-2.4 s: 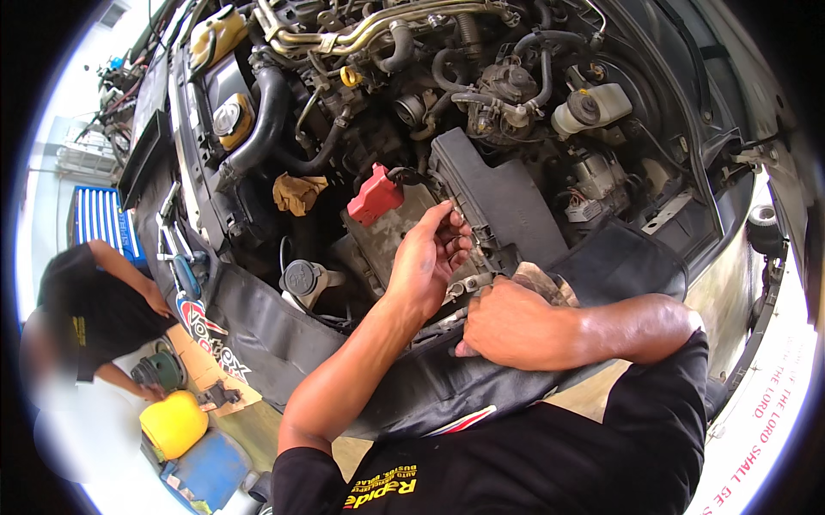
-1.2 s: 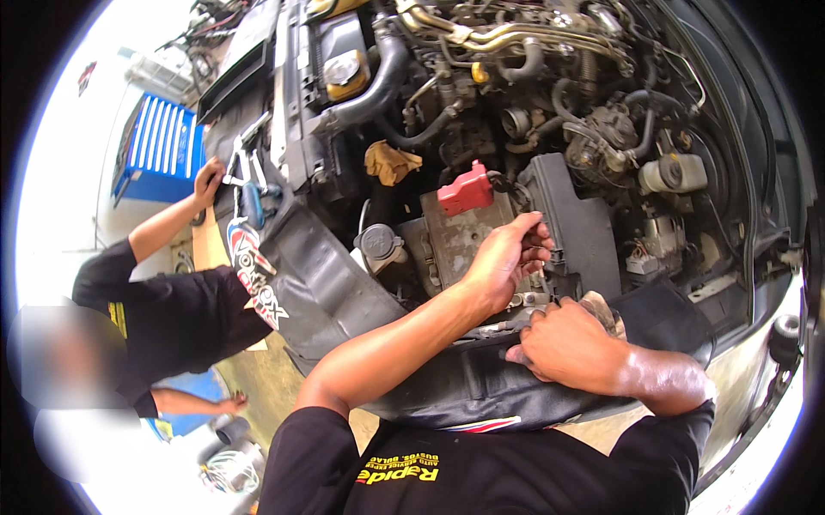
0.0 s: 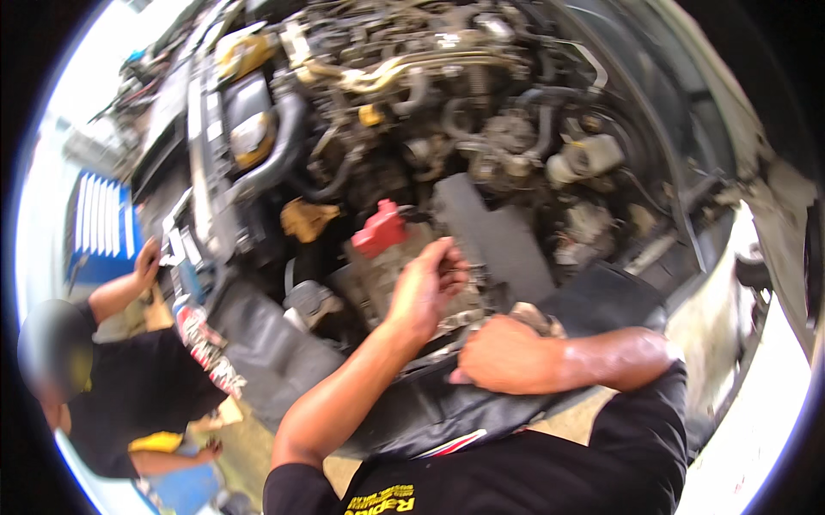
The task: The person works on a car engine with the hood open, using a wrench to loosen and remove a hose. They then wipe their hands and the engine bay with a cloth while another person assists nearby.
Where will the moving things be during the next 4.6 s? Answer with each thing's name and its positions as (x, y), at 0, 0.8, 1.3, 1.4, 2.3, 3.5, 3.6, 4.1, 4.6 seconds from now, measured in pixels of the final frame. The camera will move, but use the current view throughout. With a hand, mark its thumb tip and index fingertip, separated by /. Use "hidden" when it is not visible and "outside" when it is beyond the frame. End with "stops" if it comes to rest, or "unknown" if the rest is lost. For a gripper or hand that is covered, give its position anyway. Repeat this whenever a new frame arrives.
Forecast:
dirty pinkish-brown cloth rag: (532, 321) (539, 326) (542, 320) (542, 320) (540, 320) (447, 381) (442, 369) (460, 317) (471, 232)
left hand: (444, 240)/(451, 257) (451, 242)/(458, 259) (453, 238)/(464, 255) (454, 237)/(464, 255) (454, 238)/(464, 255) (451, 234)/(478, 255) (463, 235)/(493, 245) (503, 290)/(491, 233) (418, 210)/(419, 213)
right hand: (459, 386)/(488, 368) (465, 387)/(490, 364) (467, 381)/(493, 360) (467, 382)/(493, 360) (467, 380)/(495, 359) (463, 388)/(423, 362) (459, 372)/(404, 338) (427, 327)/(409, 256) (503, 179)/(478, 152)

